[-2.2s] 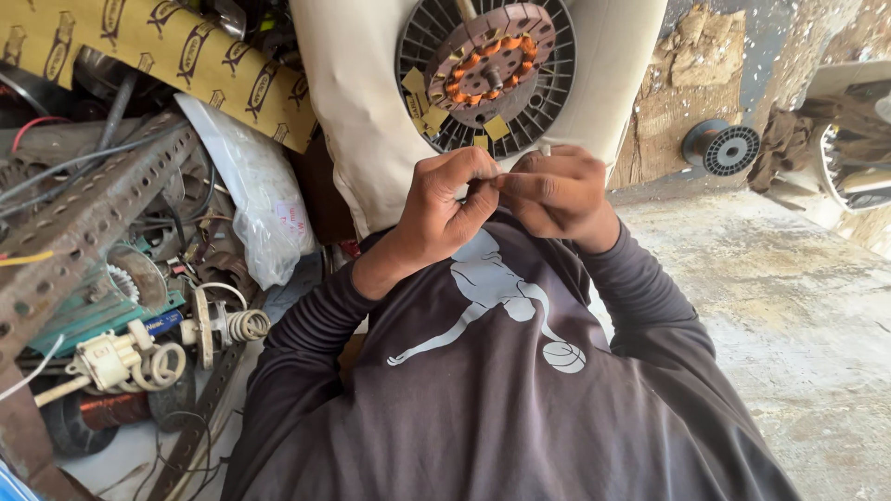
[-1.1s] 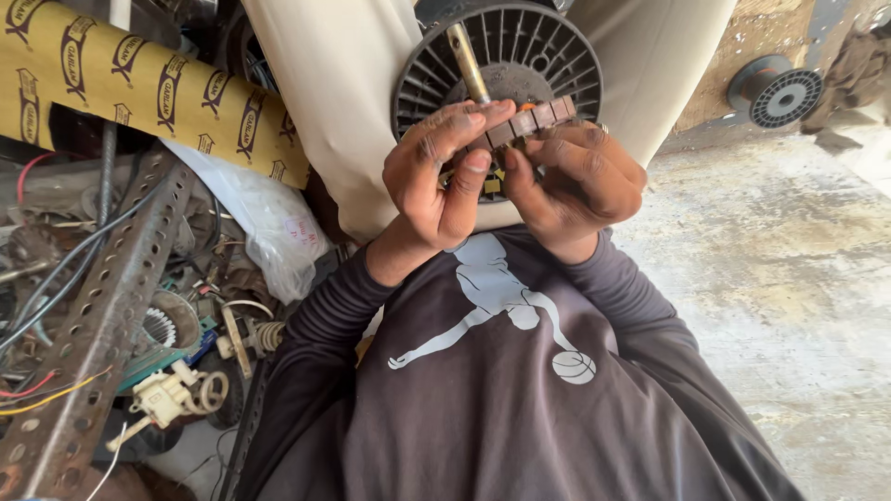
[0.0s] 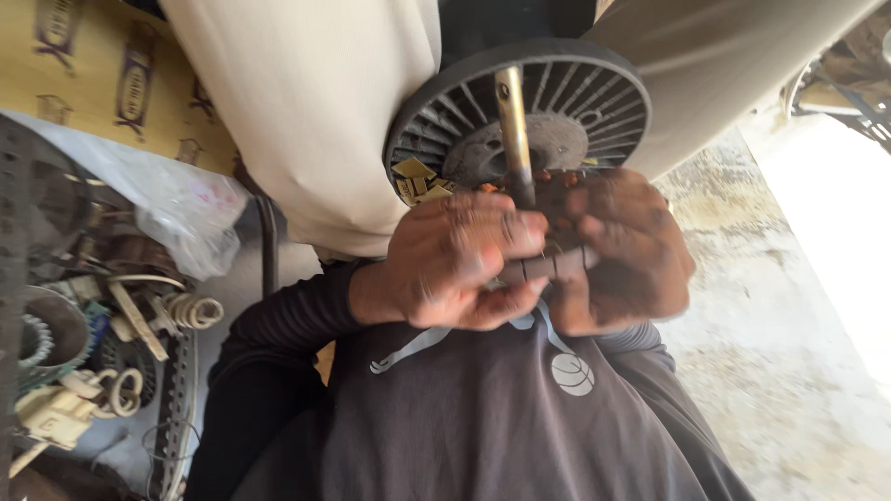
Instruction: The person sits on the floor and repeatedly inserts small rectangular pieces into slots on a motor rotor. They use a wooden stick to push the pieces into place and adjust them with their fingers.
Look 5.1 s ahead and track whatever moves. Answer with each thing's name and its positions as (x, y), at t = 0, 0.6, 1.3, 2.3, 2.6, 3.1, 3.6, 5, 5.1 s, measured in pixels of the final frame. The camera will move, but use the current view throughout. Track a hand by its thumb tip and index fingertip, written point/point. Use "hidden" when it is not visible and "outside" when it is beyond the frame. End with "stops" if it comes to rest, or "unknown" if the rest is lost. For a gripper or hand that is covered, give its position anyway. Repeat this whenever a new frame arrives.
motor rotor with copper windings and shaft: (532, 230) (524, 223) (548, 206) (543, 219) stops
small yellow insulation paper piece: hidden hidden hidden (499, 327) (517, 349) (537, 375) (543, 380) (556, 381) (555, 379)
left hand: (535, 280)/(504, 238) (530, 267)/(496, 224) (525, 285)/(495, 225) (493, 355)/(482, 343) (515, 374)/(505, 364) (540, 389)/(533, 379) (539, 381)/(540, 385) (558, 391)/(549, 384) (559, 391)/(552, 387)
right hand: (565, 260)/(594, 219) (547, 270)/(586, 213) (613, 272)/(648, 231) (506, 312)/(509, 309) (525, 335)/(528, 330) (554, 367)/(543, 353) (550, 382)/(544, 366) (559, 381)/(547, 368) (557, 378)/(545, 363)

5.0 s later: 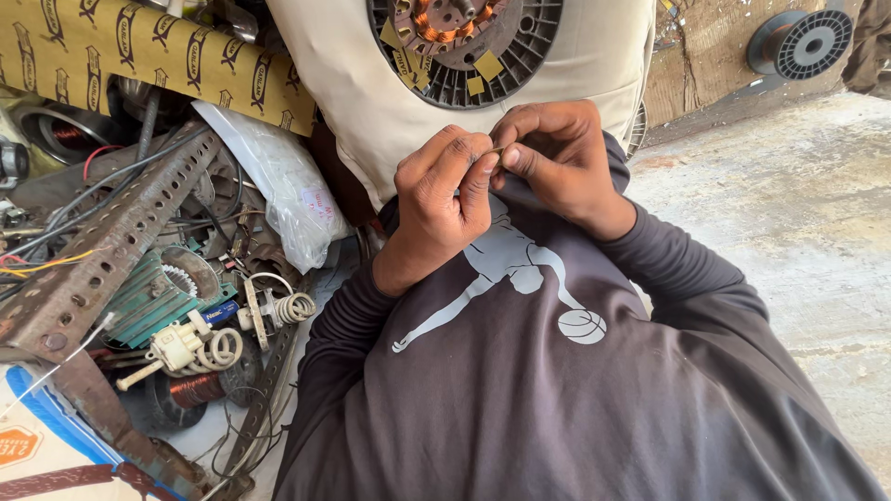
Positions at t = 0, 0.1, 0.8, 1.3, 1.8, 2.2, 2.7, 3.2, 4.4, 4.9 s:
small yellow insulation paper piece: (498, 150) (497, 150) (490, 139) (487, 133) (479, 133) (481, 138) (473, 149) (490, 176) (498, 170) (490, 155)
left hand: (491, 146)/(487, 148) (492, 146)/(489, 149) (478, 131)/(474, 135) (477, 129)/(472, 130) (452, 132)/(459, 130) (468, 140)/(465, 143) (465, 154)/(458, 156) (484, 168)/(481, 171) (499, 168)/(485, 168) (487, 149)/(479, 158)
right hand: (503, 152)/(499, 157) (503, 153)/(498, 154) (503, 138)/(494, 141) (491, 135)/(496, 138) (482, 137)/(484, 130) (493, 131)/(492, 126) (486, 151)/(489, 145) (501, 166)/(498, 158) (502, 169)/(504, 165) (502, 157)/(495, 156)

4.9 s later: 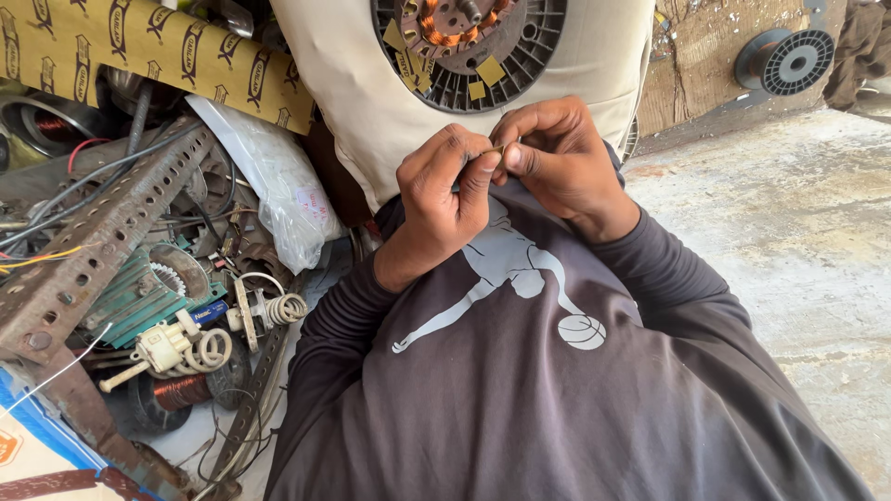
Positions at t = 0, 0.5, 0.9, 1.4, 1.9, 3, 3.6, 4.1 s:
motor rotor with copper windings and shaft: (461, 19) (461, 19) (461, 19) (461, 19) (461, 19) (461, 19) outside outside
small yellow insulation paper piece: (500, 150) (506, 143) (495, 137) (493, 132) (491, 134) (461, 129) hidden hidden
left hand: (497, 144)/(488, 153) (506, 140)/(493, 146) (490, 132)/(484, 142) (486, 126)/(485, 136) (479, 134)/(471, 128) (451, 134)/(440, 130) outside outside
right hand: (511, 153)/(504, 152) (509, 144)/(506, 143) (508, 141)/(502, 144) (510, 121)/(498, 113) (497, 140)/(498, 132) (468, 133)/(475, 131) outside outside

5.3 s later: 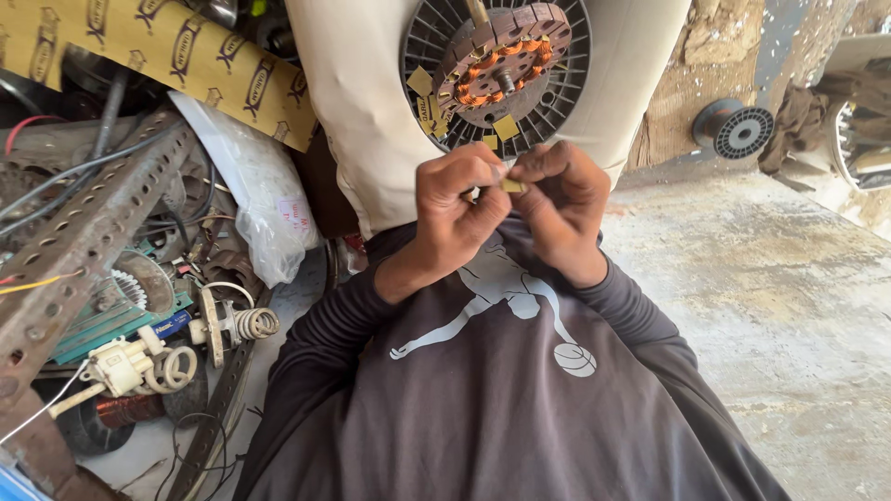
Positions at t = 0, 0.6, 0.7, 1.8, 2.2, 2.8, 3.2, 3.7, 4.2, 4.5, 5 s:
motor rotor with copper windings and shaft: (501, 60) (501, 60) (501, 60) (506, 38) (501, 31) (493, 63) (483, 63) (483, 66) (492, 65) (491, 62) (495, 82)
small yellow insulation paper piece: (511, 185) (508, 178) (502, 191) hidden hidden hidden (497, 46) (498, 49) hidden hidden hidden
left hand: (510, 181)/(499, 179) (495, 188)/(490, 188) (494, 185)/(489, 186) (494, 53)/(506, 1) (512, 44)/outside (504, 87)/outside (481, 76)/outside (483, 72)/(445, 4) (495, 74)/(465, 5) (486, 71)/outside (476, 98)/(445, 44)
right hand: (521, 187)/(529, 180) (516, 182)/(524, 188) (512, 189)/(518, 188) (512, 47)/(539, 45) (524, 48)/(532, 20) (518, 66)/(535, 21) (516, 91)/(531, 39) (511, 93)/(532, 49) (522, 81)/(539, 31) (515, 48)/(542, 11) (508, 76)/(530, 57)

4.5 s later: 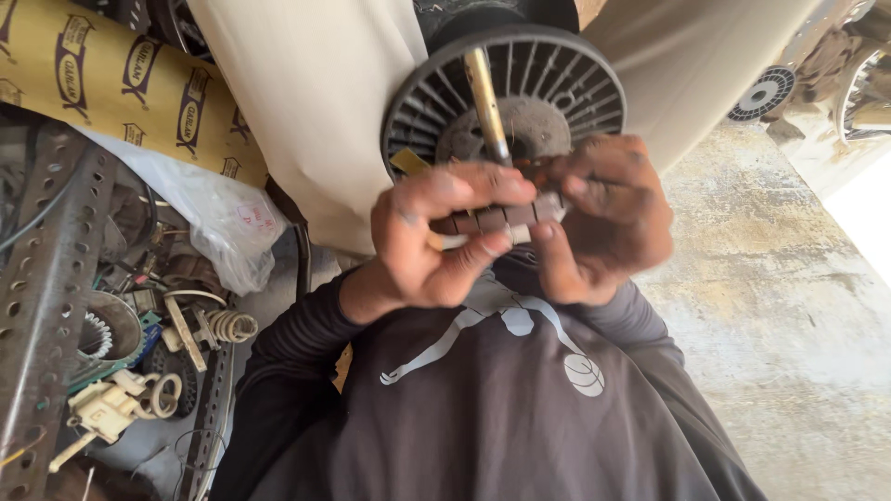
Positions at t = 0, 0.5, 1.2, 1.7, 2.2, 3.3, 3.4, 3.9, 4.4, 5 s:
motor rotor with copper windings and shaft: (507, 207) (505, 254) (485, 253) (485, 221) (482, 207) (492, 187) (491, 189) (482, 192) (485, 237) (494, 272)
left hand: (502, 236)/(464, 175) (486, 247)/(454, 186) (481, 256)/(462, 184) (490, 250)/(485, 184) (492, 257)/(502, 198) (490, 224)/(467, 203) (484, 224)/(464, 213) (494, 228)/(455, 177) (502, 245)/(464, 183) (487, 241)/(487, 185)
right hand: (537, 214)/(574, 187) (526, 242)/(554, 233) (520, 243)/(545, 228) (527, 224)/(555, 201) (512, 222)/(547, 194) (524, 225)/(538, 192) (526, 225)/(539, 195) (524, 207)/(542, 182) (529, 237)/(552, 225) (519, 246)/(513, 254)

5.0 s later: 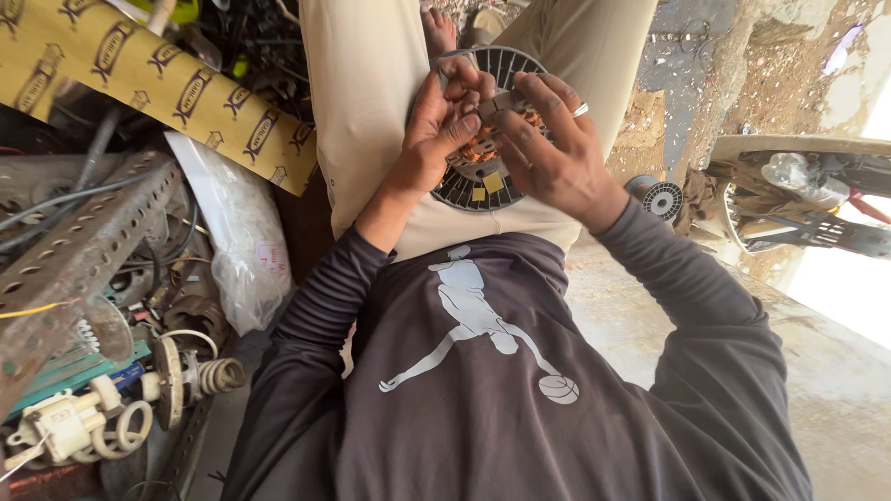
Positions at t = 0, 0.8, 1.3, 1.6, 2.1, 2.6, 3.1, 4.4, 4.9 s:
motor rotor with copper windings and shaft: (487, 117) (511, 116) stops
small yellow insulation paper piece: hidden hidden hidden (485, 187) (504, 205) (519, 226) (534, 248) (538, 229) (532, 225)
left hand: (478, 121)/(474, 76) (400, 159)/(390, 143) (418, 180)/(412, 169) (479, 197)/(467, 189) (504, 209)/(499, 209) (526, 221)/(516, 226) (539, 249)/(529, 250) (540, 223)/(530, 231) (538, 219)/(527, 224)
right hand: (503, 135)/(499, 111) (474, 189)/(472, 171) (461, 184)/(453, 170) (491, 182)/(491, 177) (508, 209)/(509, 206) (532, 219)/(520, 219) (544, 247)/(532, 246) (550, 230)/(537, 231) (529, 227)/(526, 232)

